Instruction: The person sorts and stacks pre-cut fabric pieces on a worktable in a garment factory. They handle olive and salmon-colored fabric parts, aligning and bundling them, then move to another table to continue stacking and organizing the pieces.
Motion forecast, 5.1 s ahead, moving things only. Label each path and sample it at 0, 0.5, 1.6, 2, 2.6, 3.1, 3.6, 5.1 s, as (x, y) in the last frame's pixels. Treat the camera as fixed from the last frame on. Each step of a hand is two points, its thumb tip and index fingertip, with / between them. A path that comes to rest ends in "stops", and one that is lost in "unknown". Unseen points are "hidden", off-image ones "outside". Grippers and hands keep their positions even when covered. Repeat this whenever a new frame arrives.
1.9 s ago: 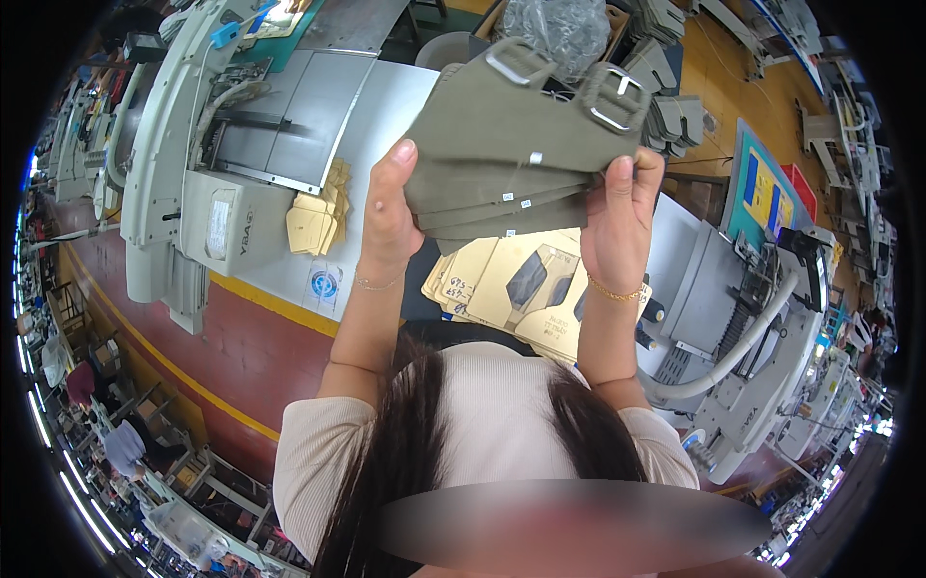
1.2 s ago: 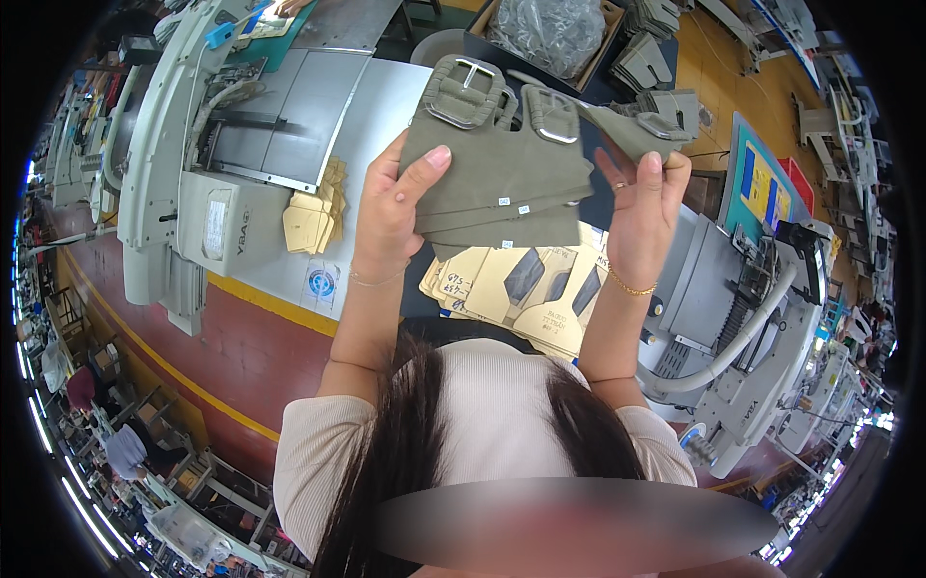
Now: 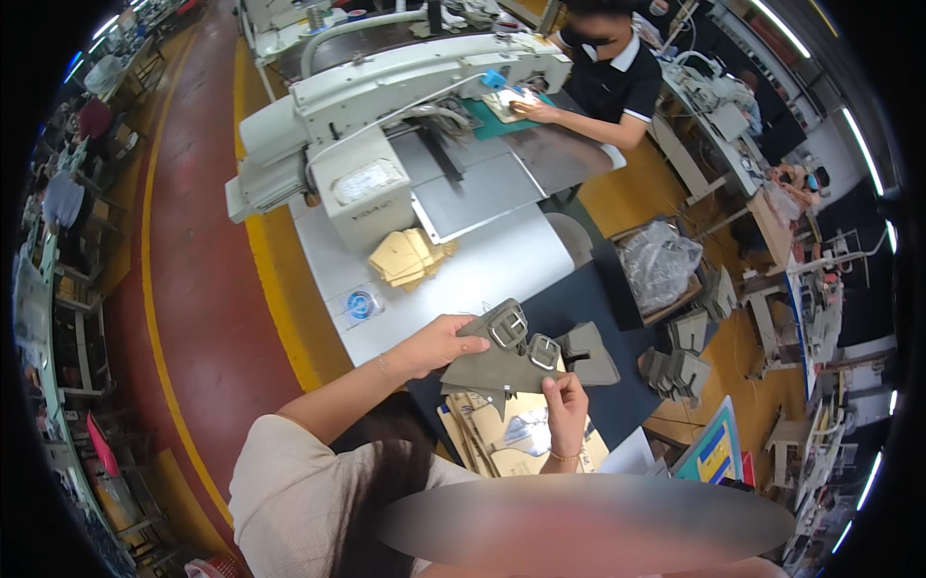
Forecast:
stack of olive buckled fabric pieces: (499, 358) (395, 350) outside outside outside hidden hidden hidden
left hand: (488, 340)/(495, 332) (379, 342)/(396, 328) outside outside outside unknown
right hand: (542, 380)/(551, 391) (444, 373)/(457, 366) outside outside outside outside unknown

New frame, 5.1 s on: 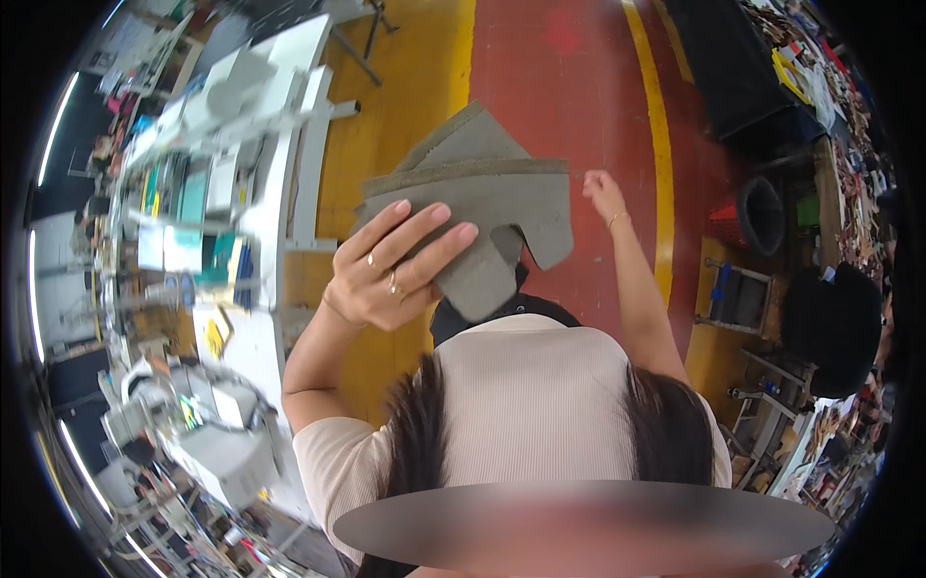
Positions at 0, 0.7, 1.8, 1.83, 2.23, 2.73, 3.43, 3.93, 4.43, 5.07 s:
stack of olive buckled fabric pieces: (475, 202) outside outside outside outside outside outside outside outside outside
left hand: (446, 273)/(419, 275) outside outside outside outside outside outside outside outside outside

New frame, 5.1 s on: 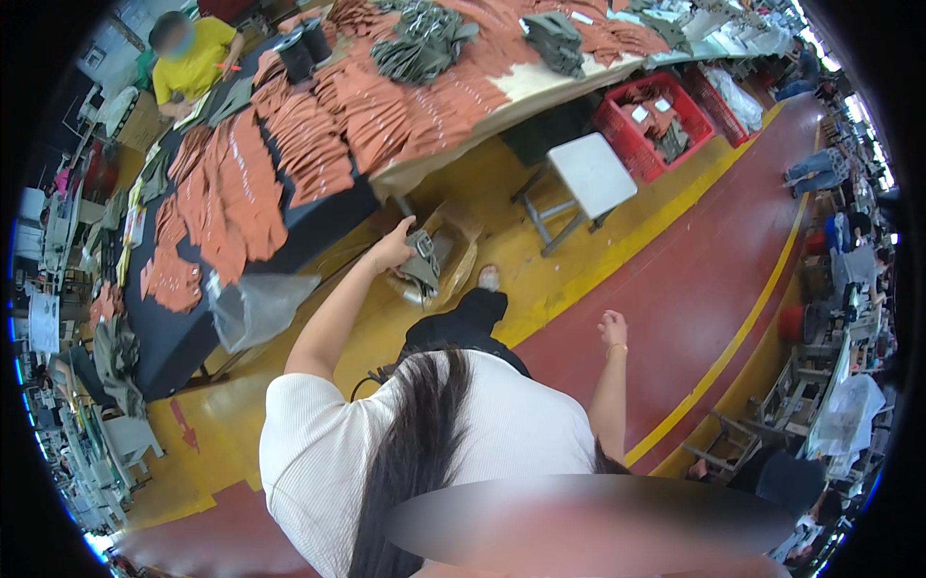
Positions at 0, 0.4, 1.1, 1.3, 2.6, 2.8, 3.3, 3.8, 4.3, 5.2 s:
stack of olive buckled fabric pieces: (420, 263) (496, 159) (420, 5) (406, 3) outside outside outside outside outside outside
left hand: (416, 252)/(417, 216) (486, 151)/(483, 122) (399, 1)/(384, 2) outside/(377, 0) outside outside outside outside outside outside
right hand: (601, 316)/(602, 312) (560, 253)/(557, 254) (527, 102)/(532, 113) (529, 103)/(536, 116) (537, 118)/(544, 130) (533, 110)/(540, 121) (529, 101)/(534, 114) (531, 116)/(537, 127) stops

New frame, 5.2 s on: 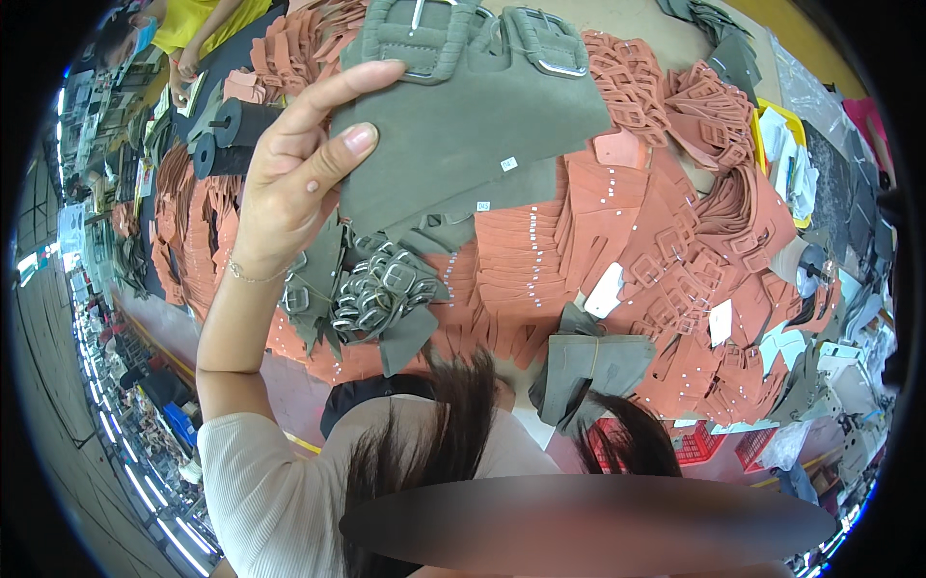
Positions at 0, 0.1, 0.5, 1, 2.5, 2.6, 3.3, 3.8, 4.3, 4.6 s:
stack of olive buckled fabric pieces: (460, 123) (460, 125) (450, 128) (344, 225) (329, 457) (332, 455) (346, 448) (340, 461) (332, 483) (322, 368)
left hand: (367, 136)/(386, 69) (367, 137)/(386, 69) (355, 134)/(377, 72) (244, 264)/(251, 176) (176, 404)/(273, 409) (176, 400)/(277, 404) (156, 422)/(270, 408) (151, 445)/(254, 447) (177, 403)/(280, 432) (315, 347)/(326, 328)
right hand: (486, 373)/(478, 385) (486, 373)/(479, 385) (488, 373)/(482, 385) (468, 401)/(471, 381) (363, 525)/(398, 485) (366, 525)/(401, 482) (427, 499)/(444, 428) (421, 497)/(443, 422) (423, 493)/(418, 460) (442, 390)/(439, 362)

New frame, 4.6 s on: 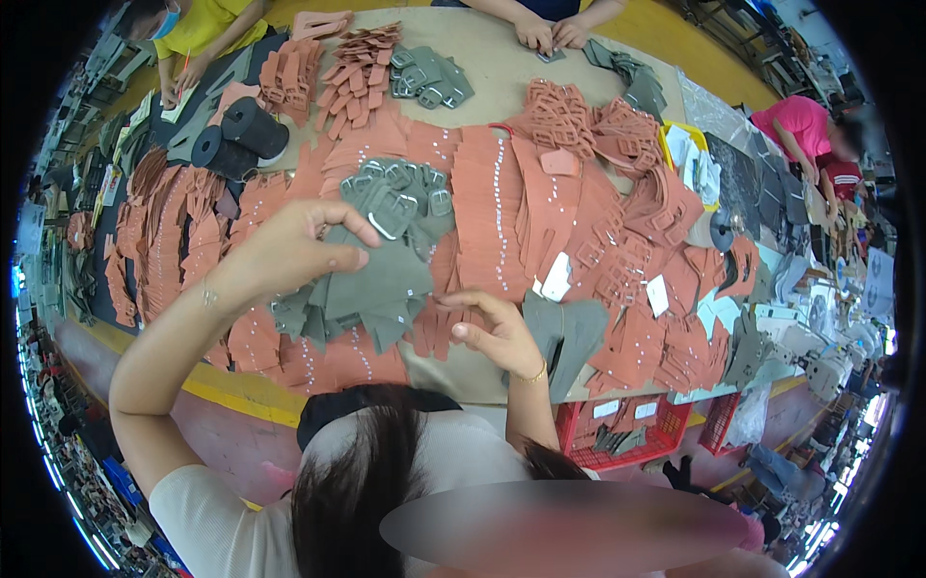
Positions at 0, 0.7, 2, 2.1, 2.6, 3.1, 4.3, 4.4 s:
stack of olive buckled fabric pieces: (373, 267) (508, 81) stops
left hand: (363, 255)/(372, 244) (500, 99)/(498, 89) (317, 287)/(278, 259) (332, 286)/(300, 256) (335, 310)/(294, 279) (329, 424)/(314, 396) (336, 450)/(331, 428) (326, 448)/(322, 426)
right hand: (452, 329)/(445, 306) (445, 380)/(452, 394) (459, 353)/(462, 369) (463, 351)/(465, 367) (469, 346)/(471, 359) (441, 386)/(443, 384) (436, 447)/(439, 446) (434, 441)/(437, 439)

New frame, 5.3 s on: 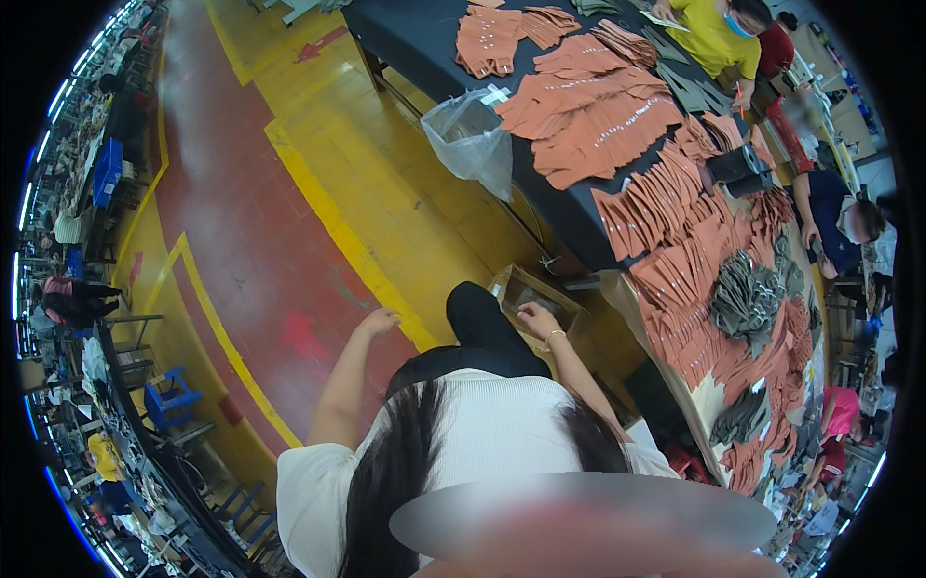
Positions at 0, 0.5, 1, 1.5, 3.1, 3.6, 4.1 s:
single salmon notched fabric piece: (486, 3) (486, 3) (486, 3) (486, 3) (482, 13) outside outside
left hand: (401, 321)/(392, 315) (423, 120)/(421, 116) (473, 27)/(465, 22) (495, 27)/(493, 26) (474, 12)/(469, 4) outside outside
right hand: (519, 314)/(522, 309) (480, 164)/(481, 161) (510, 63)/(527, 63) (521, 67)/(532, 74) (556, 38)/(577, 45) (540, 40)/(553, 40) (527, 37)/(532, 38)

